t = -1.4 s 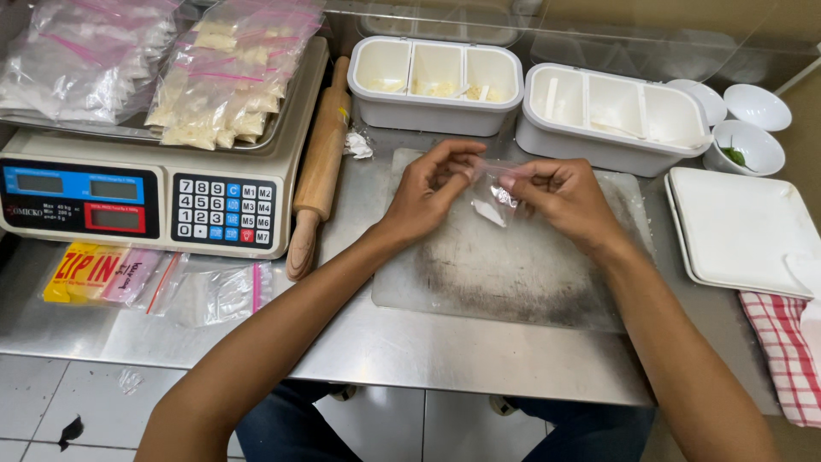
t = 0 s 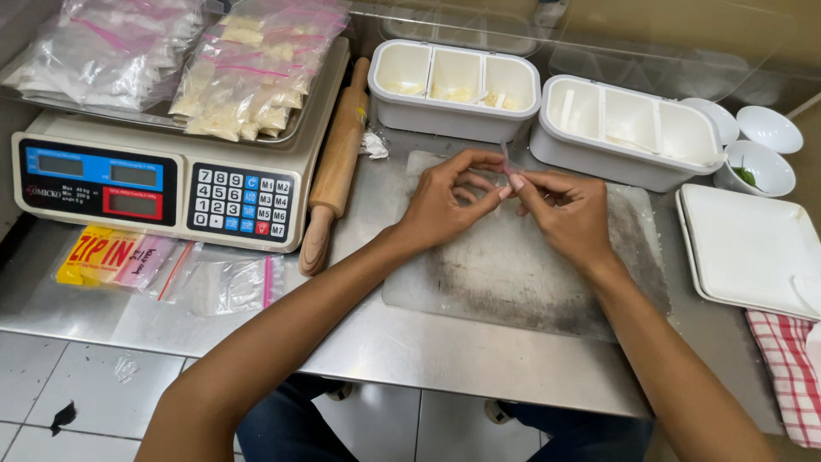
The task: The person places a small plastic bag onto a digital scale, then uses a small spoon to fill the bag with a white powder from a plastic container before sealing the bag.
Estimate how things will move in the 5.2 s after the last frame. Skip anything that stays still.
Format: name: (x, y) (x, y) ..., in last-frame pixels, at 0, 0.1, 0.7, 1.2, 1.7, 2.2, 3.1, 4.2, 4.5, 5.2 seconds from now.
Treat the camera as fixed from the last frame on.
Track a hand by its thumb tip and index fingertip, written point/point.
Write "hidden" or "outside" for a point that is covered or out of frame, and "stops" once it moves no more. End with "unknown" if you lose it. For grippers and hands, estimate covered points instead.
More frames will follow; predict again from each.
small zip bag of white powder: (504, 180) (509, 173) (502, 198) (500, 194) (543, 164) (522, 181) (516, 191) (503, 188) (507, 178) (509, 200)
left hand: (505, 192)/(504, 156) (505, 191)/(510, 157) (499, 181)/(512, 168) (490, 173)/(503, 163) (496, 176)/(492, 146) (510, 198)/(505, 173) (499, 185)/(506, 179) (519, 206)/(516, 160) (512, 199)/(501, 155) (502, 167)/(509, 156)
right hand: (514, 180)/(510, 171) (514, 179)/(508, 170) (508, 178)/(520, 174) (522, 169)/(524, 167) (565, 152)/(566, 147) (528, 169)/(533, 159) (526, 169)/(529, 161) (522, 176)/(514, 158) (540, 164)/(511, 157) (507, 220)/(496, 185)

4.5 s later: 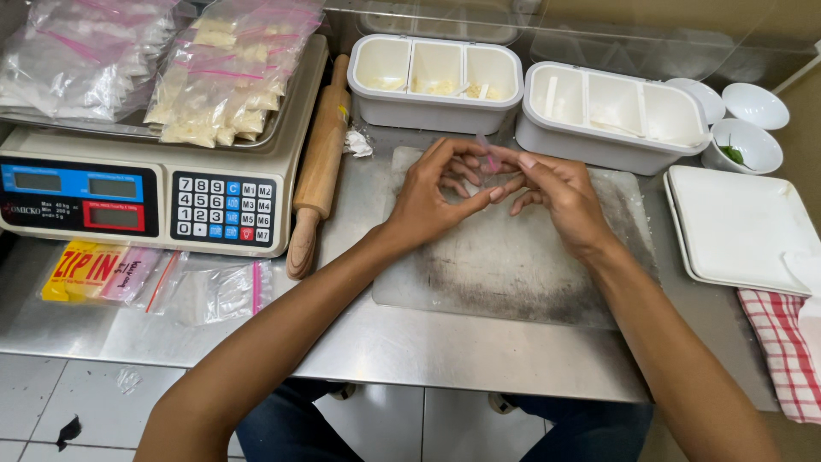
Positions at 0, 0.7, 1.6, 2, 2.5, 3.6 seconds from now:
small zip bag of white powder: (490, 171) (493, 193) (463, 153) (236, 150) (9, 49) hidden
left hand: (497, 192)/(483, 148) (484, 160)/(491, 148) (448, 132)/(453, 120) (187, 118)/(198, 102) outside (516, 220)/(507, 213)
right hand: (522, 156)/(494, 150) (492, 213)/(480, 179) (479, 209)/(472, 201) (471, 214)/(465, 205) (486, 214)/(477, 205) (600, 140)/(595, 144)

